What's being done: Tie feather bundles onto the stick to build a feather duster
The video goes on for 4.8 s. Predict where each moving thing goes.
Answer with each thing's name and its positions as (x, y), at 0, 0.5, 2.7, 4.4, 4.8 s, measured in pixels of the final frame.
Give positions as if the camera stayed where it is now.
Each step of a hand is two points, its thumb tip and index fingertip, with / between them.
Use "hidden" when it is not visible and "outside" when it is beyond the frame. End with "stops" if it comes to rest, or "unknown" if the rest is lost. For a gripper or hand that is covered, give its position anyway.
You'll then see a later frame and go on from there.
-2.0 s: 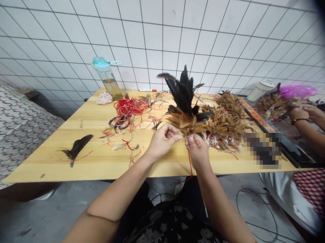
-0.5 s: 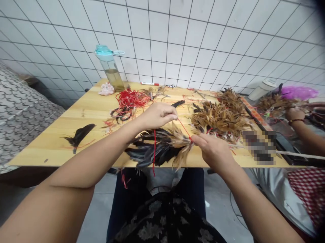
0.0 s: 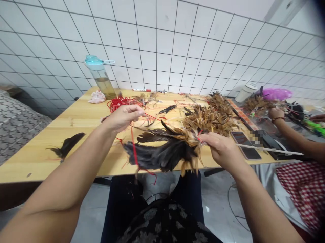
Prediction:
feather duster on a stick: (180, 145) (215, 94) (159, 100) (158, 101) (160, 103)
long red string: (133, 138) (135, 156) (156, 138) stops
left hand: (144, 113)/(142, 116) (158, 132)/(155, 135) (159, 104)/(159, 112) (162, 104)/(163, 111) (164, 106)/(163, 114)
right hand: (213, 142)/(197, 139) (222, 120)/(225, 127) (160, 112)/(162, 109) unknown

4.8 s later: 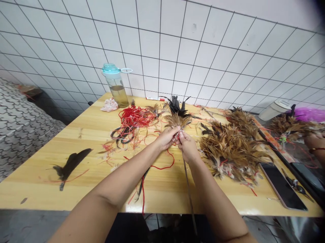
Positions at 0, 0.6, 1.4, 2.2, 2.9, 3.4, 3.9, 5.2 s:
feather duster on a stick: (178, 122) (180, 122) (180, 123) (181, 124) (194, 124) (209, 123) (195, 130) (148, 194)
long red string: (169, 167) (169, 167) (169, 167) (169, 167) (168, 167) (169, 168) (144, 196) (192, 167)
left hand: (182, 127)/(180, 135) (184, 129)/(182, 135) (185, 130)/(184, 139) (186, 133)/(184, 141) (181, 127)/(181, 133) (189, 136)/(187, 142) (199, 153)/(200, 156) (201, 159)/(196, 160)
right hand: (176, 133)/(175, 136) (183, 136)/(182, 137) (184, 136)/(186, 140) (185, 137)/(182, 145) (190, 138)/(194, 147) (204, 133)/(207, 141) (207, 144)/(204, 148) (202, 176)/(195, 186)

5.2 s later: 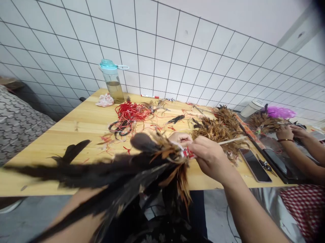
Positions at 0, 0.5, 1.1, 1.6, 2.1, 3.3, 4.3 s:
feather duster on a stick: (152, 165) (195, 114) (190, 114) (175, 116) (174, 118) (175, 117) (178, 116)
long red string: (186, 150) (170, 167) (172, 162) (174, 158) (171, 159) stops
left hand: (193, 143)/(189, 145) (196, 152)/(190, 155) (190, 146)/(187, 149) (184, 128)/(183, 130) (181, 129)/(178, 131) (179, 125)/(175, 129) (177, 127)/(177, 129)
right hand: (195, 149)/(189, 158) (202, 126)/(200, 130) (191, 125)/(193, 128) (176, 128)/(179, 130) (176, 128)/(177, 131) (174, 126)/(174, 131) (178, 124)/(177, 130)

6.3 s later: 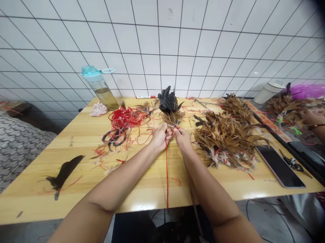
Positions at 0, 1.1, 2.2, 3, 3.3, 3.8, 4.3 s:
left hand: (168, 121)/(167, 128) (174, 129)/(172, 131) (173, 132)/(173, 132) (174, 132)/(173, 133) (173, 133)/(172, 134) (173, 130)/(170, 131) (171, 123)/(170, 125)
right hand: (173, 129)/(172, 133) (171, 134)/(173, 138) (170, 131)/(172, 138) (172, 132)/(172, 140) (173, 132)/(172, 141) (172, 131)/(175, 138) (178, 127)/(179, 133)

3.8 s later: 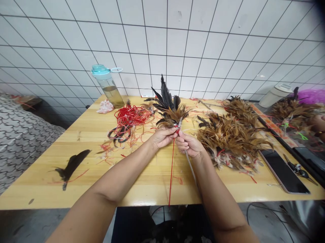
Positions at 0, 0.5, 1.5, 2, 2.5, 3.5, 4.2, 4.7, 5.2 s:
feather duster on a stick: (173, 117) (182, 116) (181, 117) hidden hidden (175, 124) (169, 125) stops
small brown feather bundle: hidden hidden hidden hidden (222, 135) (180, 123) (167, 129) stops
left hand: (177, 129)/(174, 130) (176, 123)/(174, 125) (167, 122)/(167, 118) unknown
right hand: (176, 130)/(178, 137) (182, 127)/(183, 132) (179, 131)/(180, 132) unknown

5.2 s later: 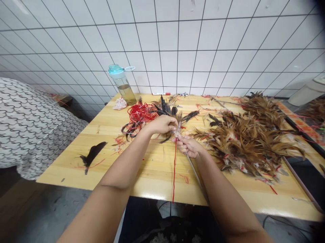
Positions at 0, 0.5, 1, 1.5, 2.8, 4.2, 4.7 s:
feather duster on a stick: (175, 123) (180, 121) (182, 118) (180, 119) (180, 118) (187, 117) (161, 129)
long red string: (175, 170) (175, 170) (175, 170) (175, 170) (177, 170) (143, 147) (146, 144)
small brown feather bundle: (174, 126) (179, 122) (181, 120) (180, 121) (180, 121) hidden hidden
left hand: (175, 129)/(176, 130) (169, 110)/(169, 103) (188, 129)/(182, 136) (185, 128)/(182, 133) (185, 129)/(183, 133) (148, 117)/(147, 120) (164, 97)/(164, 97)
right hand: (176, 135)/(173, 141) (181, 131)/(181, 136) (183, 130)/(184, 135) (182, 130)/(182, 137) (181, 130)/(182, 137) (187, 128)/(189, 135) (167, 139)/(171, 148)

